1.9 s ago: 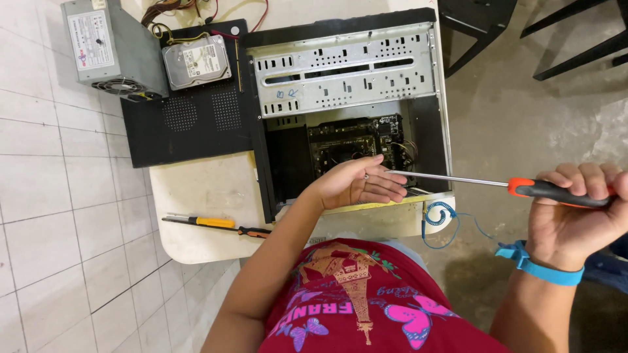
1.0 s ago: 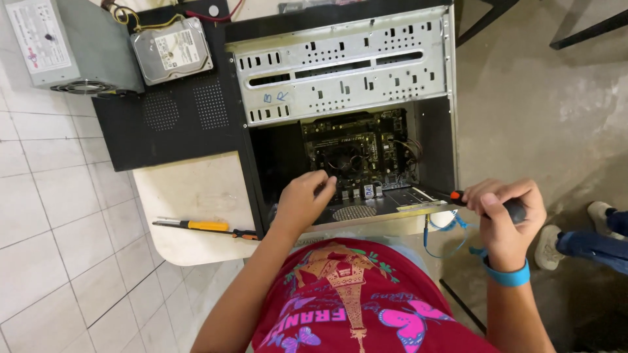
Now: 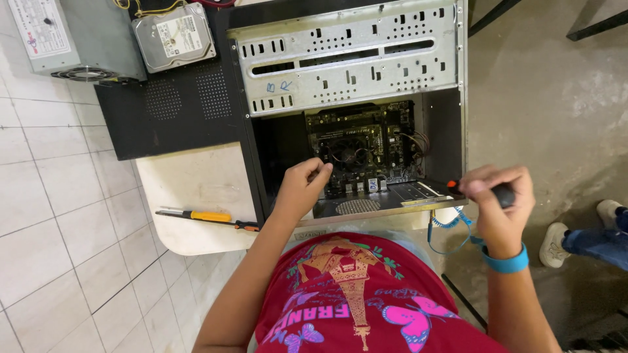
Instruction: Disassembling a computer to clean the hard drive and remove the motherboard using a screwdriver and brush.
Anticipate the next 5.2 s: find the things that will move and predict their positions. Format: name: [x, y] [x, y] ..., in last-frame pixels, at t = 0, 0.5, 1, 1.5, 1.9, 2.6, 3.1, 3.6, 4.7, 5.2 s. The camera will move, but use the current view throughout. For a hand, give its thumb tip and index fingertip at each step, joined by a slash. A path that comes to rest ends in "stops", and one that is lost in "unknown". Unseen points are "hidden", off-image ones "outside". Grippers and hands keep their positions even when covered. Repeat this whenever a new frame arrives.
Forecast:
long screwdriver with black and orange handle: [459, 186] [456, 191] [460, 186] [461, 184] [509, 192] [527, 213] [420, 226] [357, 256] [360, 205] [361, 206]
left hand: [330, 166]/[317, 185] [321, 160]/[313, 182] [323, 161]/[316, 182] [326, 161]/[319, 181] [328, 158]/[335, 179] [366, 247]/[388, 256] [205, 194]/[209, 196] [231, 191]/[235, 187] [239, 158]/[239, 149] [236, 162]/[232, 150]
right hand: [473, 184]/[491, 185] [469, 204]/[466, 189] [476, 195]/[481, 174] [466, 185]/[494, 178] [561, 187]/[572, 186] [600, 199]/[581, 194] [460, 221]/[492, 208] [379, 255]/[367, 243] [376, 216]/[370, 200] [378, 219]/[378, 192]

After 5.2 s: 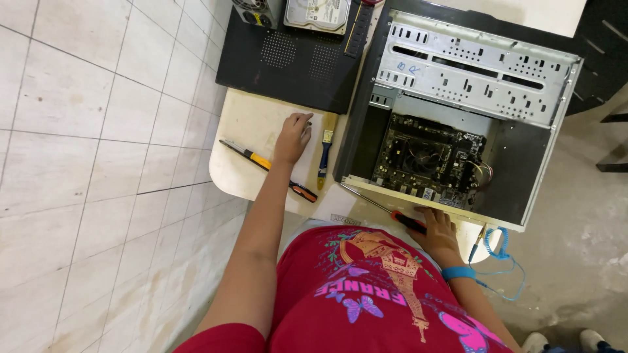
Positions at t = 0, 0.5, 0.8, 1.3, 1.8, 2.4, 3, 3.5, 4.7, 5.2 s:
black motherboard with CPU fan: [432, 160] [432, 160] [432, 160] [434, 164] [432, 160] [445, 149] [446, 146] [476, 149] [358, 183] [259, 153]
left hand: [308, 127]/[312, 115] [363, 126]/[366, 123] [453, 145]/[404, 127] [430, 139]/[396, 143] [428, 134]/[389, 131] [432, 140]/[392, 119] [431, 145]/[391, 113] [447, 160]/[408, 111] [280, 169]/[283, 154] [191, 135]/[193, 123]
right hand: [408, 232]/[416, 209] [433, 244]/[424, 228] [469, 131]/[483, 140] [467, 138]/[472, 152] [468, 143]/[498, 142] [492, 144]/[524, 143] [492, 135]/[508, 134] [538, 152]/[566, 151] [424, 159]/[451, 136] [285, 163]/[332, 118]

